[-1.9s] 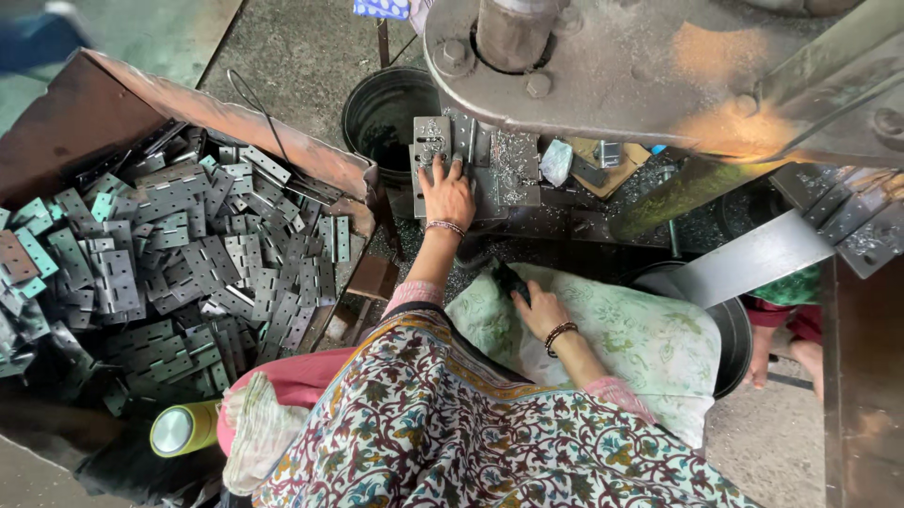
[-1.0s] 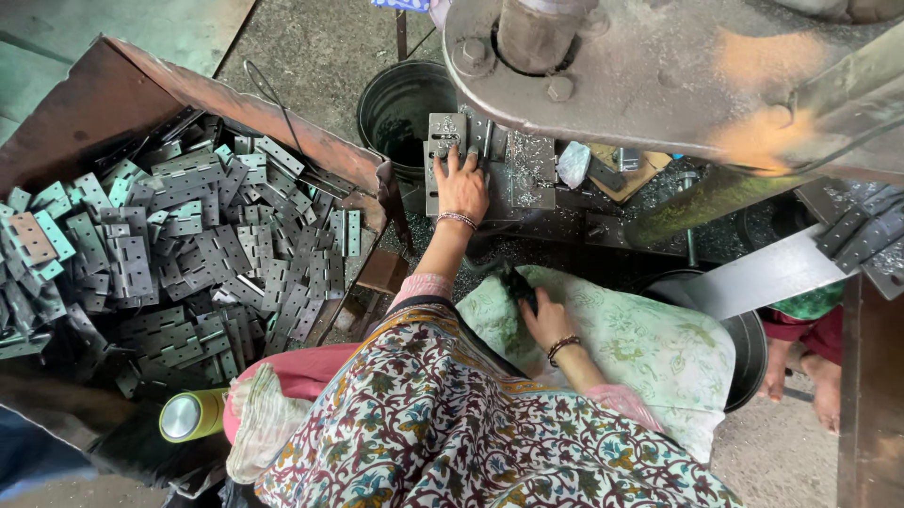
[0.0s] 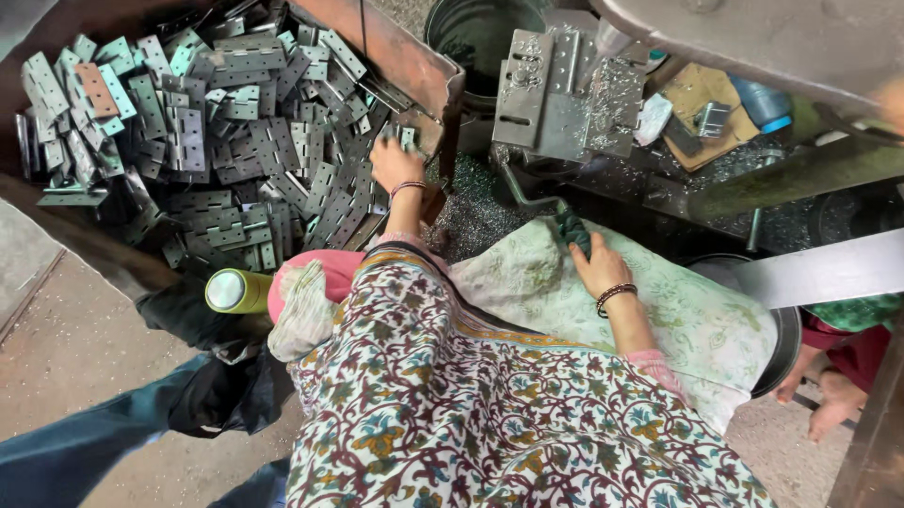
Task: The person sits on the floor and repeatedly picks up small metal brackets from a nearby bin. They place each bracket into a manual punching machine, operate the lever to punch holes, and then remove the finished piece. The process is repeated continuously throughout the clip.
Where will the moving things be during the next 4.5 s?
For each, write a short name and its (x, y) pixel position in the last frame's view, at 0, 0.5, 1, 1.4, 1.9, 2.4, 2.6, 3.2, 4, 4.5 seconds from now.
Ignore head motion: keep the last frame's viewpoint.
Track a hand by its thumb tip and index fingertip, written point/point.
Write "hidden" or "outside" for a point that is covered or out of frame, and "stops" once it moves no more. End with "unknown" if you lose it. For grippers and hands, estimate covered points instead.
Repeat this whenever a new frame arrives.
perforated steel hinge: hidden hidden (345, 145) (340, 142) (424, 84) (567, 109) (567, 107) (565, 96) (568, 82) (569, 66)
left hand: (411, 148)/(395, 134) (371, 174)/(362, 171) (362, 166)/(352, 158) (363, 169)/(351, 159) (439, 97)/(414, 83) (564, 157)/(559, 138) (551, 144)/(545, 134) (553, 131)/(547, 125) (548, 120)/(545, 117) (551, 112)/(548, 105)
right hand: (572, 246)/(593, 237) (576, 241)/(594, 234) (572, 236)/(590, 230) (570, 236)/(588, 228) (571, 234)/(589, 229) (571, 235)/(590, 230) (570, 236)/(590, 228) (571, 232)/(594, 227) (570, 235)/(582, 235) (562, 241)/(575, 231)

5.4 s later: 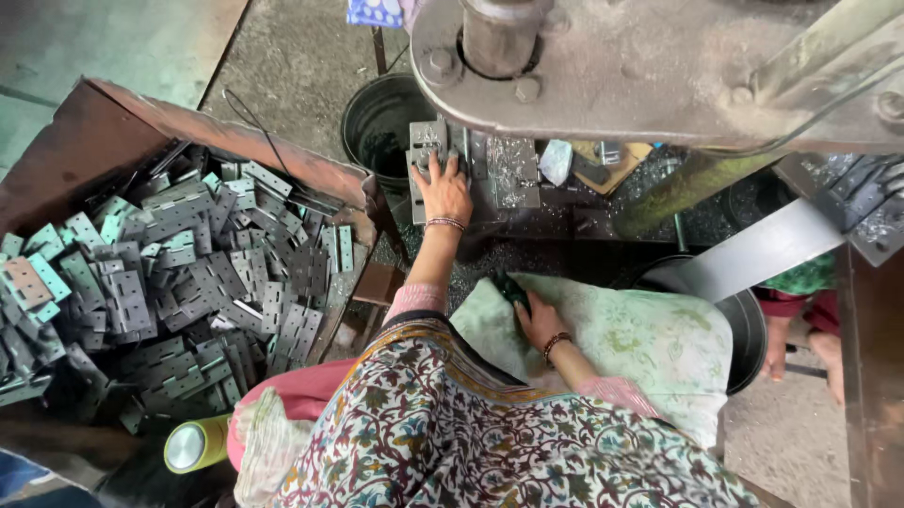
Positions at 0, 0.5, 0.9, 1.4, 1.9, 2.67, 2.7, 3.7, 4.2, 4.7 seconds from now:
cloth-wrapped press lever handle: (510, 291) (509, 288) (511, 288) (507, 295) (513, 278) (530, 299) (530, 299) (513, 287) stops
perforated steel hinge: (466, 150) (469, 152) (468, 157) (468, 154) (474, 184) (499, 193) (500, 190) (471, 183) (471, 176) (472, 162)
left hand: (460, 179)/(458, 174) (467, 168)/(463, 162) (463, 175)/(459, 169) (461, 175)/(458, 168) (473, 220)/(460, 217) (467, 211)/(469, 203) (467, 208)/(469, 200) (468, 213)/(463, 209) (468, 215)/(465, 211) (468, 198)/(464, 195)
right hand: (517, 299)/(526, 294) (518, 308)/(529, 297) (519, 301)/(531, 299) (514, 312)/(523, 301) (520, 287)/(534, 285) (528, 215)/(532, 204) (529, 211)/(534, 201) (517, 307)/(532, 284) (518, 306)/(526, 294) (520, 305)/(529, 292)

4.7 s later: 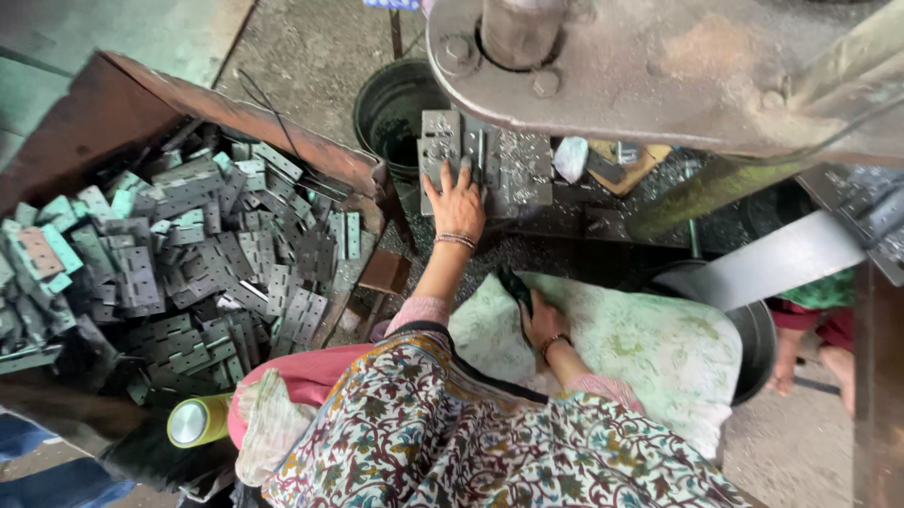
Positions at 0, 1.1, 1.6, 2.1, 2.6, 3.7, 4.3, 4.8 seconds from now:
perforated steel hinge: hidden hidden hidden hidden (287, 255) (483, 193) (476, 192) (475, 173)
left hand: (477, 191)/(472, 189) (478, 186)/(470, 182) (479, 179)/(471, 178) (362, 228)/(345, 214) (319, 273)/(307, 266) (491, 236)/(488, 222) (473, 222)/(468, 224) (472, 217)/(469, 216)

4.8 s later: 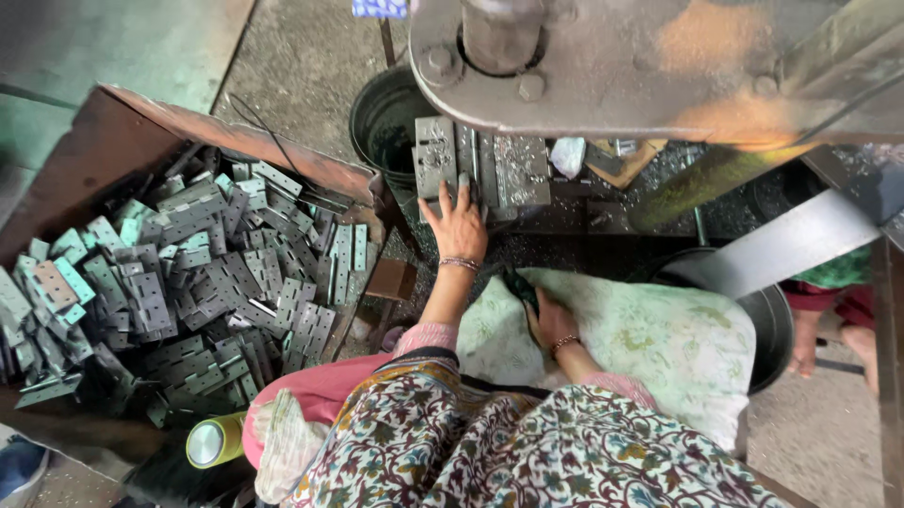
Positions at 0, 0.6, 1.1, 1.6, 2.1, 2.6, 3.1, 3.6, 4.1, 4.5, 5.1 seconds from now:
cloth-wrapped press lever handle: (520, 288) (518, 284) (520, 279) (521, 283) (522, 291) (519, 281) (521, 285) (525, 264) (529, 275) (533, 288) (533, 288)
perforated steel hinge: (476, 164) (473, 153) (474, 148) (476, 147) (478, 155) (475, 149) (477, 143) (481, 170) (484, 195) (508, 182) (479, 183)
left hand: (476, 208)/(473, 208) (469, 192)/(468, 188) (469, 185)/(467, 182) (476, 179)/(469, 178) (474, 178)/(470, 175) (472, 178)/(467, 171) (472, 176)/(468, 171) (478, 213)/(472, 212) (466, 217)/(465, 203) (479, 198)/(466, 192) (481, 216)/(473, 211)
right hand: (527, 300)/(537, 283) (525, 296)/(537, 283) (528, 292)/(539, 289) (529, 295)/(538, 281) (529, 299)/(540, 293) (530, 294)/(541, 293) (528, 300)/(536, 288) (531, 274)/(544, 271) (527, 266)/(539, 248) (534, 198)/(542, 186) (514, 259)/(507, 225)

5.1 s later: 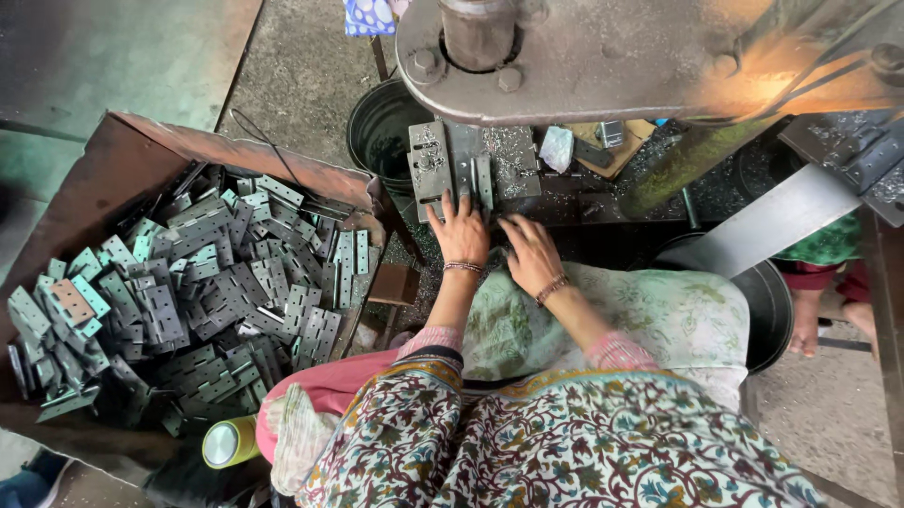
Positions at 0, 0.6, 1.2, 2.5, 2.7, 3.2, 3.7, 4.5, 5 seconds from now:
cloth-wrapped press lever handle: (520, 271) (525, 277) (520, 284) (520, 272) (522, 274) (517, 277) (519, 278) (517, 279) (519, 291)
perforated steel hinge: (476, 183) (475, 176) (473, 174) (472, 147) (473, 149) (467, 144) stops
left hand: (479, 215)/(472, 211) (473, 204)/(471, 204) (476, 202)/(471, 204) (472, 189)/(471, 185) (470, 185)/(470, 180) (470, 186)/(466, 184) (471, 174)/(468, 173) (475, 174)/(468, 173) (391, 225)/(375, 208)
right hand: (513, 255)/(505, 222) (532, 299)/(542, 266) (525, 293)/(541, 286) (530, 288)/(539, 276) (532, 285)/(542, 276) (528, 292)/(536, 279) (532, 286)/(541, 281) (529, 291)/(538, 281) (538, 295)/(548, 282)

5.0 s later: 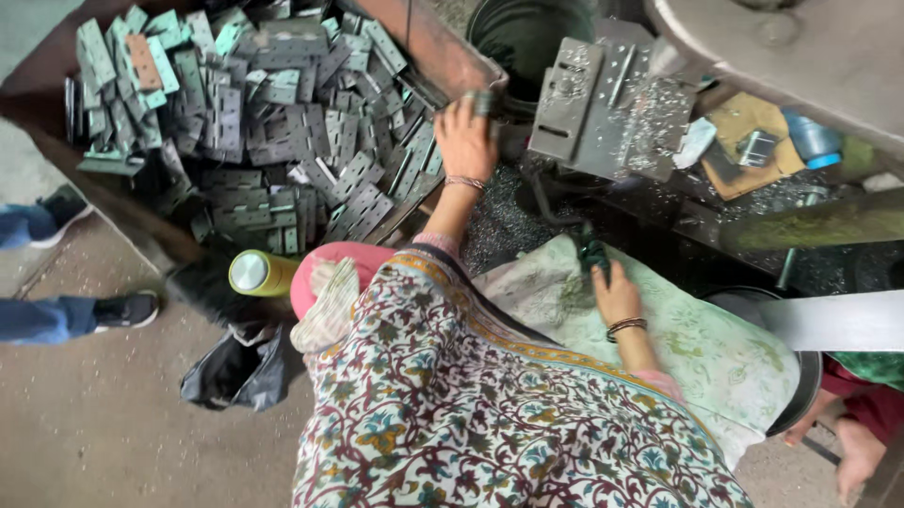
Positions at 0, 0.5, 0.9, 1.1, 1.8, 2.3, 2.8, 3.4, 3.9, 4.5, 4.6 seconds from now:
perforated steel hinge: hidden hidden hidden hidden (404, 117) (525, 82) (609, 148) (430, 122) (421, 120) (551, 91) (593, 120)
left hand: (492, 127)/(484, 100) (405, 155)/(401, 148) (411, 155)/(403, 142) (416, 146)/(406, 137) (402, 142)/(393, 137) (541, 107)/(523, 80) (608, 169)/(614, 147) (447, 138)/(428, 136) (425, 141)/(416, 126) (529, 103)/(510, 78) (569, 117)/(558, 90)

